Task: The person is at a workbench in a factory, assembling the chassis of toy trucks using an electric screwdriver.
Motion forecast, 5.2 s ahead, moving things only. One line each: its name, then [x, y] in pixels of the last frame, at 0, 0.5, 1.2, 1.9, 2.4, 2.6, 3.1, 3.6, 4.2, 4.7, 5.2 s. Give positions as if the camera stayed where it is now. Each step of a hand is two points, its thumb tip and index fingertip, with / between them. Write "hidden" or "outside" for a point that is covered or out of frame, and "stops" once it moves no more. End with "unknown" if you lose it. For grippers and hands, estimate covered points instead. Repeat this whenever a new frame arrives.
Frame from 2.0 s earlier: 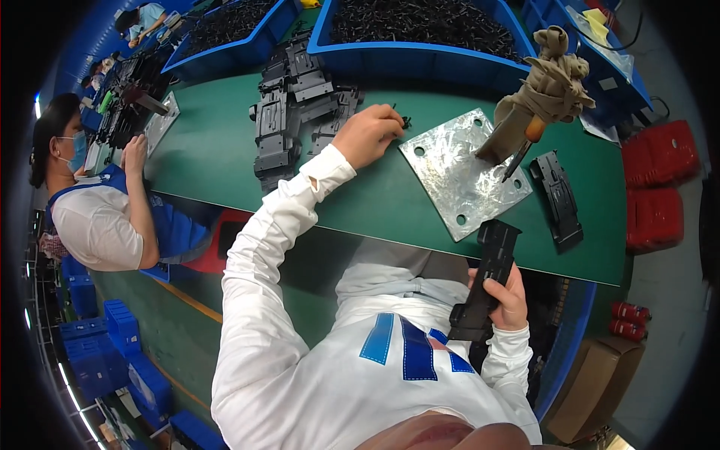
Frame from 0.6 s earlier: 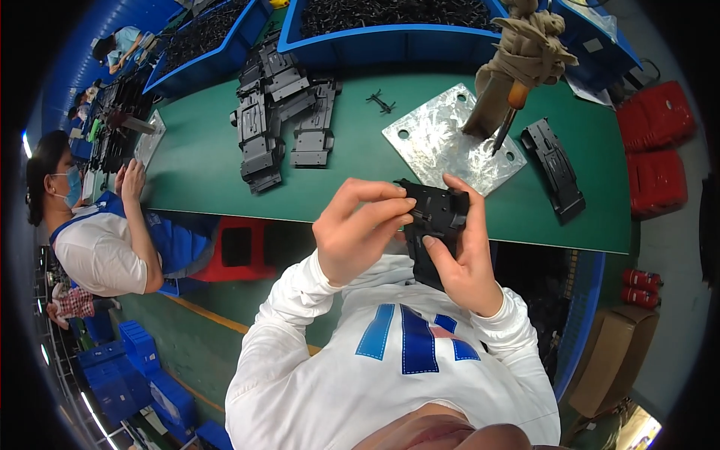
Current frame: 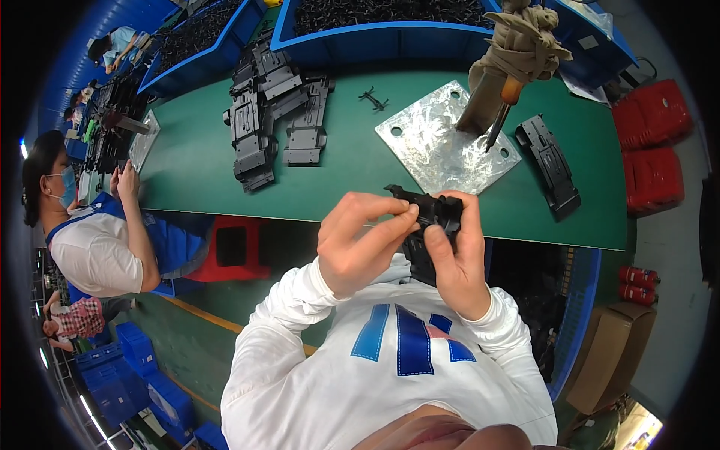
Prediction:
black toy truck chassis: [430, 235] [436, 245] [447, 249] [443, 237] [436, 216] [444, 215] [473, 247] [490, 228] [480, 223] [484, 224] [494, 220]
small black plastic axle bracket: [423, 217] [443, 227] [456, 229] [447, 212] hidden hidden hidden hidden hidden hidden hidden
left hand: [404, 222]/[412, 211] [430, 250]/[427, 219] [439, 249]/[440, 219] [430, 229]/[428, 178] [425, 209]/[400, 153] [437, 211]/[412, 159] [459, 221]/[452, 162] [459, 175]/[451, 176] [457, 164]/[451, 164] [452, 158]/[452, 163] [460, 158]/[459, 164]
right hand: [424, 228]/[436, 194] [457, 231]/[459, 223] [480, 225]/[472, 223] [471, 200]/[458, 193] [420, 234]/[425, 198] [433, 230]/[436, 198] [475, 214]/[469, 185] [500, 182]/[467, 171] [499, 183]/[468, 168] [501, 180]/[469, 164] [508, 177]/[471, 166]

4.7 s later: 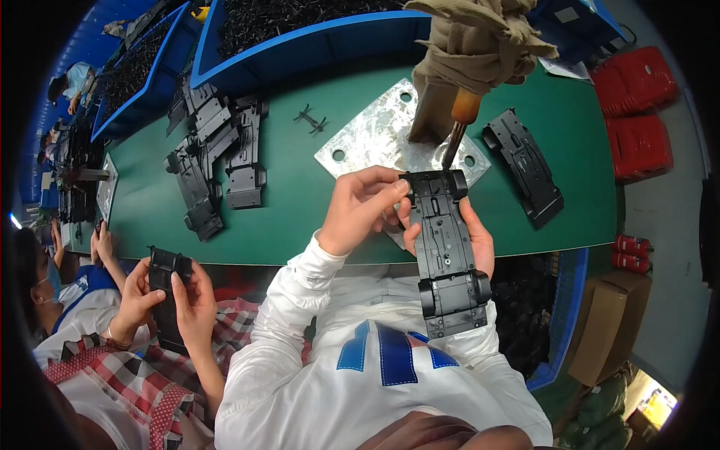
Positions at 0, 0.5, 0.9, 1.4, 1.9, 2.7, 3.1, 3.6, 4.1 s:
black toy truck chassis: [446, 253] [457, 246] [467, 241] [462, 244] [465, 240] [470, 244] [478, 266] [372, 247] [320, 227]
left hand: [401, 183]/[405, 183] [410, 182]/[413, 183] [414, 179]/[415, 185] [416, 180]/[417, 186] [416, 179]/[416, 186] [419, 187]/[416, 190] [358, 355]/[387, 340] [301, 441]/outside [239, 432]/[294, 446]
right hand: [463, 197]/[423, 186] [472, 191]/[428, 182] [473, 186]/[433, 176] unknown

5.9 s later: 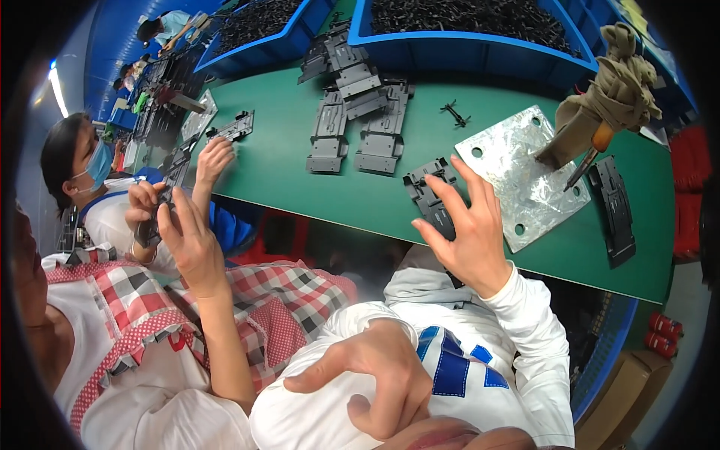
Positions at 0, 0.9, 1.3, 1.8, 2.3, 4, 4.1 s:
left hand: [213, 413]/[268, 427] [271, 320]/[334, 328] [397, 180]/[397, 172] [414, 172]/[419, 168] [426, 168]/[434, 163] [409, 176]/[411, 164] [408, 176]/[408, 163]
right hand: [427, 223]/[435, 178] [419, 207]/[415, 166] [427, 207]/[441, 154] [429, 204]/[449, 153] stops

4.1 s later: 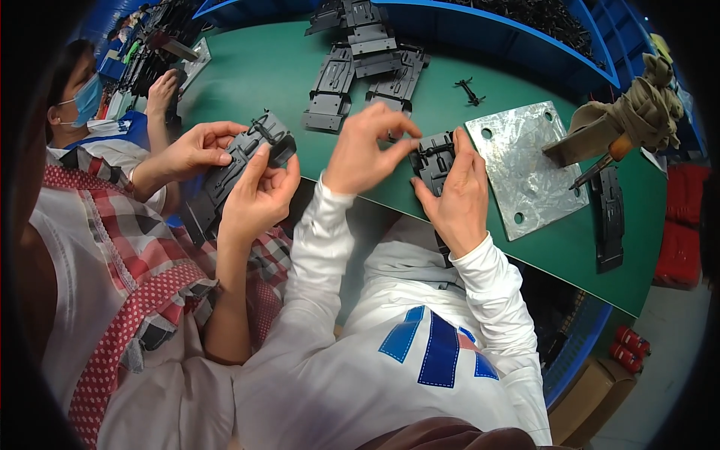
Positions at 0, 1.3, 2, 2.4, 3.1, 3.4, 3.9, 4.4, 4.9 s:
black toy truck chassis: [443, 191] [440, 188] [440, 189] [447, 182] [500, 248] [507, 260] [527, 256] [535, 254] [540, 254]
left hand: [412, 144]/[414, 130] [399, 154]/[402, 146] [382, 154]/[380, 147] [389, 155]/[387, 148] [476, 201]/[472, 183] [504, 207]/[498, 186] [520, 208]/[517, 183] [526, 197]/[527, 175] [530, 194]/[531, 173]
right hand: [425, 178]/[463, 128] [424, 176]/[458, 125] [419, 172]/[420, 138] [429, 174]/[428, 139] [518, 206]/[483, 192] [534, 227]/[505, 206] [552, 223]/[530, 199] [559, 220]/[543, 195] [564, 218]/[549, 192]

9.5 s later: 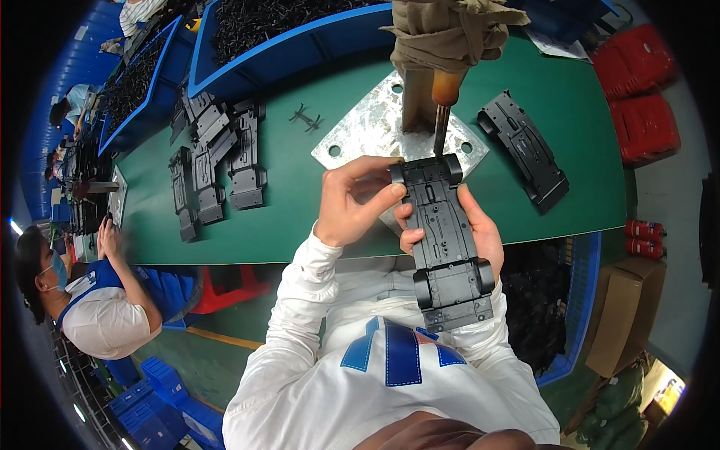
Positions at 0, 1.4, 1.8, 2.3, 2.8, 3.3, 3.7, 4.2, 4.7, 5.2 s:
black toy truck chassis: [442, 241] [462, 238] stops
left hand: [399, 189]/[396, 163] [421, 188]/[420, 161] [423, 185]/[423, 159] [423, 187]/[421, 158] [424, 187]/[422, 158] [424, 187]/[422, 158] [424, 186]/[423, 158] [425, 186]/[423, 158] [418, 184]/[422, 158] [424, 187]/[422, 158]
right hand: [461, 184]/[417, 175] [483, 187]/[446, 175] [486, 183]/[443, 170] stops

